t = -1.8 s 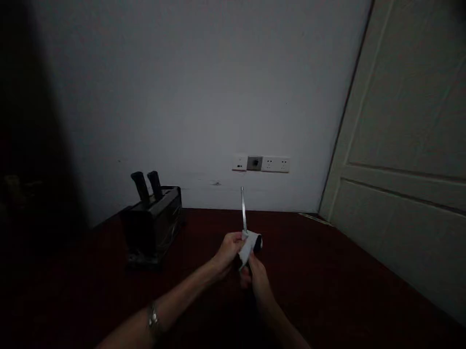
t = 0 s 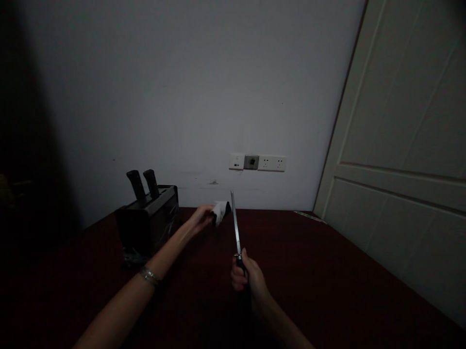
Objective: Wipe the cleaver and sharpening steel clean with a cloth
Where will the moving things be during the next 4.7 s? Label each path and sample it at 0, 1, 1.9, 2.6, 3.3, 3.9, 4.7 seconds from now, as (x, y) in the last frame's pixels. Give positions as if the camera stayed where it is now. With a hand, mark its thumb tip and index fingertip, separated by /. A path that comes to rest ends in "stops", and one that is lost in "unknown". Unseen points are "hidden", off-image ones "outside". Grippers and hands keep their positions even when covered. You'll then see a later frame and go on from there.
black-handled sharpening steel: (238, 242) (239, 230) (233, 247) (228, 246) (237, 241) (238, 239) (235, 221)
white and black cloth: (221, 212) (243, 247) (226, 205) (210, 190) (231, 244) (239, 252) (241, 238)
left hand: (217, 211)/(218, 211) (246, 240)/(249, 248) (226, 198)/(230, 201) (207, 186)/(210, 186) (229, 241)/(232, 241) (239, 250)/(242, 252) (242, 233)/(244, 232)
right hand: (243, 249)/(234, 262) (242, 247)/(240, 264) (237, 255)/(228, 271) (234, 253)/(228, 270) (236, 254)/(241, 265) stops

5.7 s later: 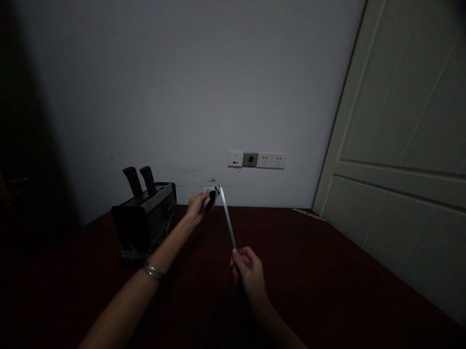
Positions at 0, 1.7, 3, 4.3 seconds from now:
black-handled sharpening steel: (232, 235) (226, 238) (238, 224) (235, 226)
right hand: (233, 250)/(236, 261) (230, 256)/(228, 266) (243, 247)/(238, 251) (245, 248)/(241, 259)

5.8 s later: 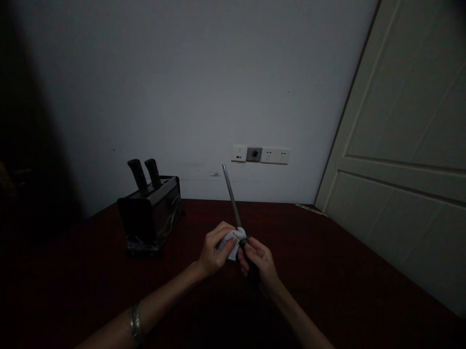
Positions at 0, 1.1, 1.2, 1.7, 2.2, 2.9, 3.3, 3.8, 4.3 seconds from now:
white and black cloth: (234, 241) (236, 244) (236, 244) (223, 228) (242, 240) (227, 235) (237, 243) (232, 242) (243, 239)
left hand: (235, 241)/(241, 238) (238, 243)/(244, 239) (238, 242)/(243, 239) (222, 225)/(226, 222) (238, 250)/(248, 242) (227, 232)/(232, 227) (238, 248)/(247, 240) (232, 237)/(236, 238) (238, 250)/(248, 241)

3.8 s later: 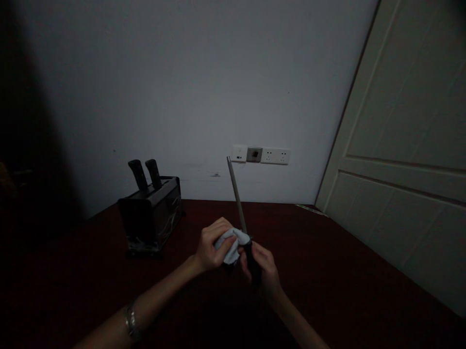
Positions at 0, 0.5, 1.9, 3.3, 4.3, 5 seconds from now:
white and black cloth: (234, 243) (245, 240) (236, 243) (238, 244) (242, 257) (234, 259)
left hand: (234, 238)/(238, 239) (240, 251)/(251, 242) (236, 241)/(242, 238) (241, 237)/(245, 239) (240, 256)/(252, 245) (241, 277)/(243, 266)

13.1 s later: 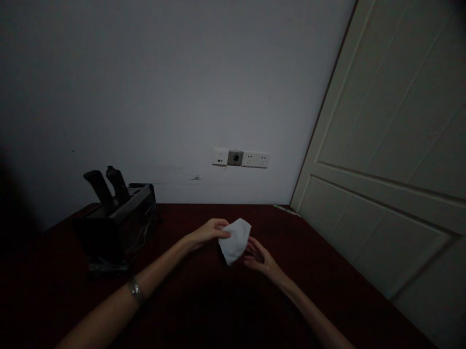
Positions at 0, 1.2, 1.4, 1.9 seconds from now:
white and black cloth: (234, 240) (266, 237) (295, 265) (301, 295)
left hand: (231, 236)/(232, 232) (258, 230)/(263, 228) (274, 276)/(285, 279) (292, 341)/(303, 322)
right hand: (246, 263)/(244, 238) (280, 242)/(277, 241) (318, 276)/(307, 268) (317, 306)/(304, 281)

